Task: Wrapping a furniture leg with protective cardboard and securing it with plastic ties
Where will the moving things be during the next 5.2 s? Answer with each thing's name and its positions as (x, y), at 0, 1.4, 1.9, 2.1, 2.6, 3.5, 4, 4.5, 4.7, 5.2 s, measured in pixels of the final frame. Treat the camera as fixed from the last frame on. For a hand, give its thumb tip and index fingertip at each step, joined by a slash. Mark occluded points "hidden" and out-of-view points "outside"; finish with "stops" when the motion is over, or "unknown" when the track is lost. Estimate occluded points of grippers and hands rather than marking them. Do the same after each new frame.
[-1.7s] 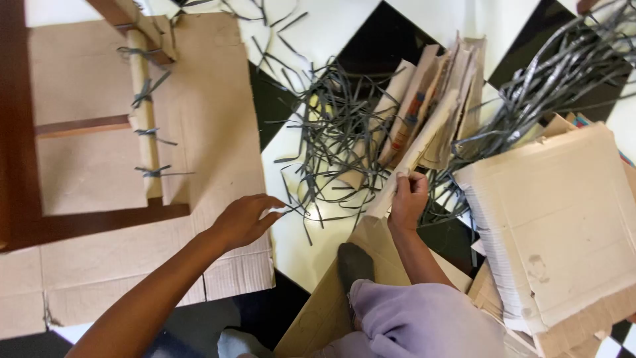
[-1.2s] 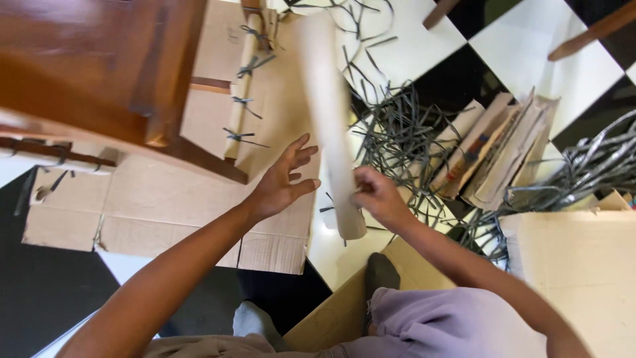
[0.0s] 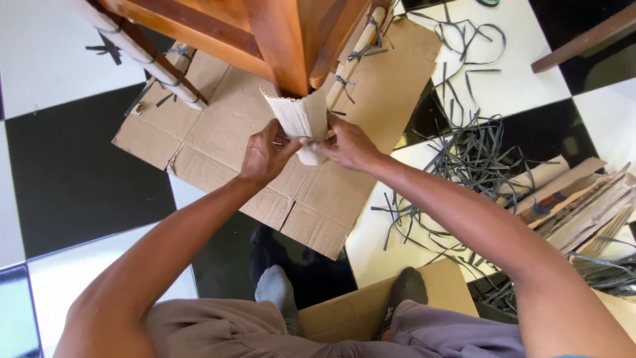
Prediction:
folded cardboard strip: (303, 121) (302, 124) (303, 119) (301, 117) (299, 110) (299, 110) (299, 110) (301, 109) (304, 111) (299, 107)
dark plastic tie: hidden hidden hidden hidden hidden (337, 152) (382, 122) (371, 124) (358, 147) (351, 167)
left hand: (304, 140)/(286, 137) (309, 148)/(289, 116) (316, 147)/(285, 115) (312, 148)/(278, 119) (320, 194)/(316, 185) (335, 150)/(333, 149) (317, 134)/(288, 120) (324, 110)/(282, 75) (326, 115)/(300, 87) (324, 120)/(301, 84)
right hand: (311, 141)/(321, 125) (308, 137)/(315, 120) (342, 146)/(347, 134) (362, 161)/(365, 156) (377, 203)/(375, 206) (344, 153)/(340, 155) (381, 125)/(380, 126) (348, 96)/(349, 94) (330, 95)/(325, 92) (296, 119)/(313, 98)

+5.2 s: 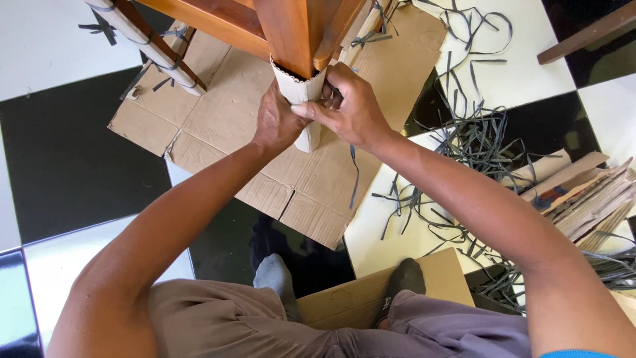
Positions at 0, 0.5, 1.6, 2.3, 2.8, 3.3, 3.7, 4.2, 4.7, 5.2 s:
folded cardboard strip: (300, 96) (305, 98) (312, 101) (317, 101) (322, 98) (324, 94) (314, 95) stops
dark plastic tie: (353, 159) (352, 158) (338, 160) (315, 100) (320, 100) (326, 103) (327, 116) (326, 120) (318, 125) (305, 112)
left hand: (326, 111)/(302, 74) (289, 117)/(285, 61) (279, 96)/(278, 97) (301, 104)/(299, 101) (314, 104)/(312, 106) (316, 106)/(319, 109) (320, 110)/(328, 106) (324, 117)/(333, 108) (319, 113)/(325, 112) (313, 102)/(314, 101)
right hand: (297, 109)/(314, 88) (301, 99)/(311, 87) (304, 98)/(318, 71) (315, 106)/(329, 85) (344, 104)/(329, 97) (340, 119)/(327, 111) (330, 135)/(324, 138) (332, 128)/(323, 128) (336, 111)/(329, 109) (334, 117)/(334, 114)

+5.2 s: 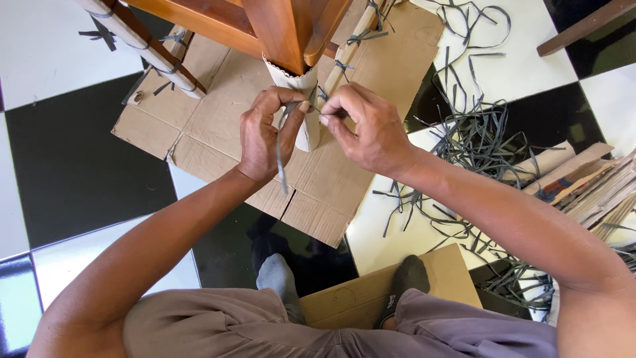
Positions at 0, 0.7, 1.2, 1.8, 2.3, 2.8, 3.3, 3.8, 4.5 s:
dark plastic tie: (296, 111) (295, 110) (294, 106) (304, 108) (298, 100) (302, 98) (304, 105) (300, 98) (301, 96)
left hand: (305, 102)/(306, 100) (303, 96)/(304, 92) (302, 109)/(298, 100) (300, 109)/(301, 106) (300, 106)/(297, 101) (307, 118)/(304, 105) (312, 128)/(298, 137) (274, 106)/(272, 109) (297, 110)/(282, 94)
right hand: (326, 116)/(326, 113) (317, 107)/(315, 108) (314, 103)/(315, 107) (314, 100)/(309, 102) (317, 114)/(314, 110) (326, 115)/(312, 114) (325, 116)/(313, 114) (337, 87)/(330, 89) (336, 77)/(333, 78)

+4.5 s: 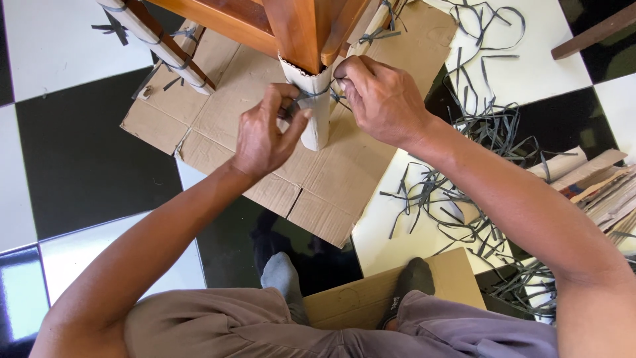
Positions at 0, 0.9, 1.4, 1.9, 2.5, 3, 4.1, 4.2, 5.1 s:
dark plastic tie: (312, 95) (310, 96) (311, 91) (311, 95) (311, 104) (316, 108) (315, 105) (316, 105) (307, 83)
left hand: (307, 109)/(293, 93) (300, 110)/(297, 120) (296, 95)/(289, 104) (316, 113)/(313, 120) (297, 98)/(315, 94) (308, 96)/(317, 95) stops
right hand: (347, 77)/(345, 78) (346, 75)/(338, 65) (356, 96)/(343, 92) (327, 101)/(313, 93) (319, 105)/(316, 103) (322, 109)/(319, 107) (327, 96)/(329, 93) (328, 95)/(332, 91) (324, 101)/(320, 97)

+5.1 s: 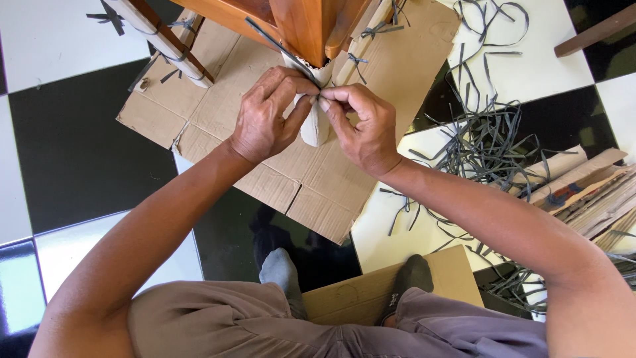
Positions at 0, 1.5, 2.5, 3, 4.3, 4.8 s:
dark plastic tie: (310, 80) (325, 91) (326, 100) (328, 102) (323, 98) (328, 102)
left hand: (313, 91)/(318, 91) (319, 94)/(316, 96) (309, 89)/(308, 94) (309, 91)/(306, 89) (311, 90)/(306, 90) (327, 117)/(313, 120)
right hand: (327, 99)/(322, 94) (322, 108)/(320, 98) (327, 110)/(330, 108) (323, 120)/(330, 113) (326, 128)/(330, 129) (354, 148)/(355, 146)

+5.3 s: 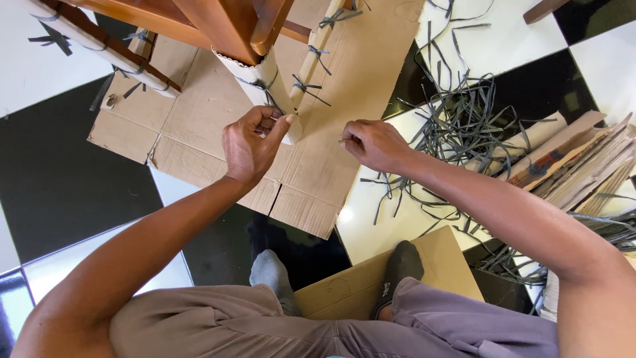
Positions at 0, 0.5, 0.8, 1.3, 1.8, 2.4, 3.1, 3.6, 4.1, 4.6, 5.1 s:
dark plastic tie: hidden hidden hidden (380, 158) (380, 158) (360, 153) (316, 149) (312, 125) (325, 50) (314, 92) (326, 93)
left hand: (288, 114)/(278, 121) (287, 114)/(286, 128) (296, 125)/(297, 133) (328, 172)/(331, 168) (331, 179)/(333, 175) (331, 175)/(335, 155) (310, 156)/(316, 154) (285, 134)/(290, 133) (245, 75)/(235, 48) (257, 75)/(264, 76) (246, 75)/(248, 74)
right hand: (348, 144)/(349, 142) (360, 145)/(362, 146) (362, 145)/(364, 148) (391, 141)/(392, 145) (392, 160)/(387, 152) (373, 151)/(369, 153) (331, 151)/(329, 145) (342, 116)/(341, 112) (330, 48)/(331, 48) (295, 64)/(292, 69) (303, 73)/(301, 77)

